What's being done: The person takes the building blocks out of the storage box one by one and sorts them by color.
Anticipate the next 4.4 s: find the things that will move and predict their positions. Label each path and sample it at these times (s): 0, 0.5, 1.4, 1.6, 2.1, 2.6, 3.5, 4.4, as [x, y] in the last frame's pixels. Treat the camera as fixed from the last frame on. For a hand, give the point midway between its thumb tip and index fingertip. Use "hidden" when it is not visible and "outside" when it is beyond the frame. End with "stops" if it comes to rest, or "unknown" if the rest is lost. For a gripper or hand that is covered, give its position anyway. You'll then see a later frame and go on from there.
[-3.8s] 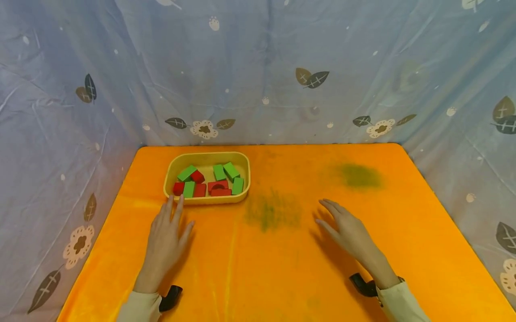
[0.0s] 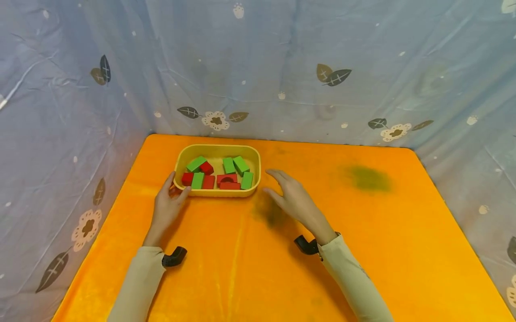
right hand: [266, 181] [257, 178] [247, 172] [245, 171] [239, 165] [239, 166] [240, 157] [250, 155]

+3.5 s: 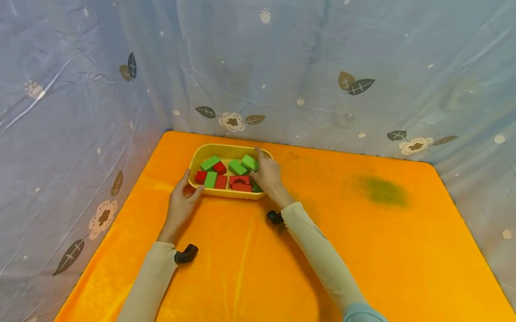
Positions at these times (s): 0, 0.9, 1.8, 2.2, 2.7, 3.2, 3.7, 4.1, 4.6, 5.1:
green rectangular block: [250, 164] [259, 163] [277, 162] [284, 162] [291, 163] [293, 165] [294, 166] stops
right hand: [254, 159] [265, 158] [283, 157] [289, 157] [296, 158] [298, 161] [298, 161] [298, 163] stops

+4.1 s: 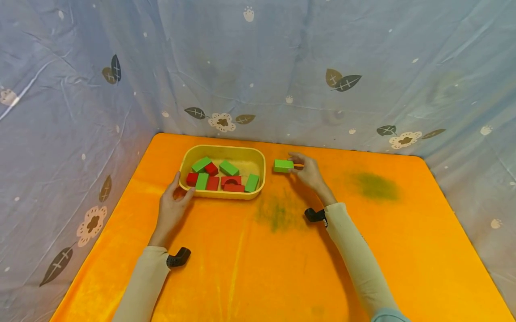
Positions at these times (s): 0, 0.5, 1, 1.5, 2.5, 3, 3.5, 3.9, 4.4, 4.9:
right hand: [289, 162] [290, 164] [289, 164] [290, 161] [272, 159] [256, 165] [251, 171] stops

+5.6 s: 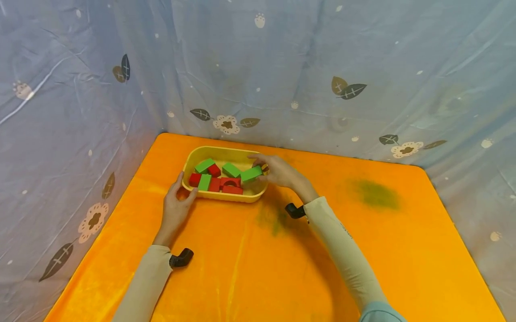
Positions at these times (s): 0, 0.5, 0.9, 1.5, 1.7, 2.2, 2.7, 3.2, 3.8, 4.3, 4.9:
green rectangular block: [252, 174] [258, 172] [265, 173] [277, 171] [281, 171] [291, 171] [301, 172] [307, 173] [314, 175] stops
right hand: [253, 168] [259, 168] [267, 169] [280, 168] [284, 168] [295, 168] [304, 169] [310, 171] [319, 173] stops

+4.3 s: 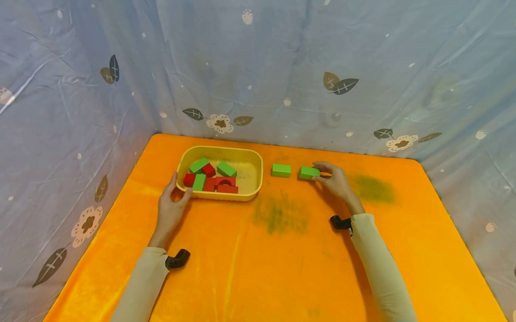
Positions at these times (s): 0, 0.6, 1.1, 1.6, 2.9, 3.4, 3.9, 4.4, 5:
right hand: [315, 171] [315, 172] [315, 173] [316, 170] [295, 161] [279, 161] [261, 161] [246, 165] [231, 165]

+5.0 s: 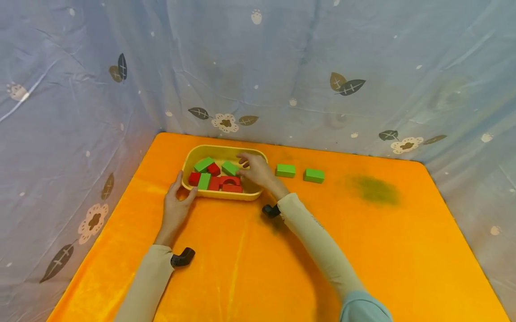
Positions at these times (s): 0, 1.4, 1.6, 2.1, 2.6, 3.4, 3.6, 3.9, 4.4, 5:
green rectangular block: [231, 168] [232, 169] [237, 168] [243, 167] [250, 166] [263, 166] [267, 165] [276, 164] [287, 167] [304, 170]
right hand: [236, 164] [236, 167] [240, 167] [247, 165] [254, 163] [268, 163] [273, 163] [280, 163] [293, 164] [310, 168]

